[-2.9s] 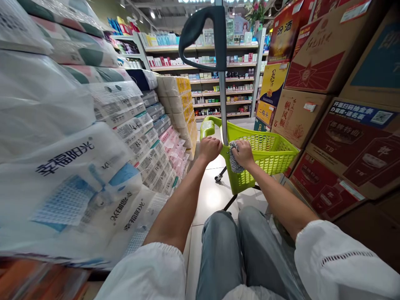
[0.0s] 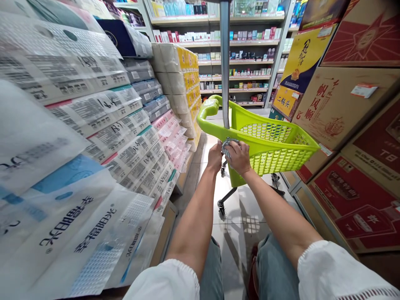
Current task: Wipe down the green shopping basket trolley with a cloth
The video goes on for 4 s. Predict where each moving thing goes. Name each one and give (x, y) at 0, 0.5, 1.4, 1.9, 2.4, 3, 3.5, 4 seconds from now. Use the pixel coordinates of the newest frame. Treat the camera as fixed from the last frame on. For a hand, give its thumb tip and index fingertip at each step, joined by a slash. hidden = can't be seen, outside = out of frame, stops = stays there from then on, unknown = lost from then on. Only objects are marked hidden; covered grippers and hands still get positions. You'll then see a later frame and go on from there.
green shopping basket trolley: (259, 148) (256, 147) (249, 145) stops
grey striped cloth: (229, 149) (225, 146) (228, 158) (229, 164) (225, 161) (224, 156) (222, 149) (225, 156)
left hand: (221, 140)/(228, 145) (217, 140)/(223, 144) (218, 150)/(219, 152) (216, 150)/(218, 151) unknown
right hand: (226, 155)/(224, 148) (222, 152)/(220, 145) (220, 162)/(217, 157) (220, 167)/(218, 163) (219, 163)/(217, 159) (218, 161)/(216, 156) (218, 154)/(216, 149) (219, 160)/(217, 155)

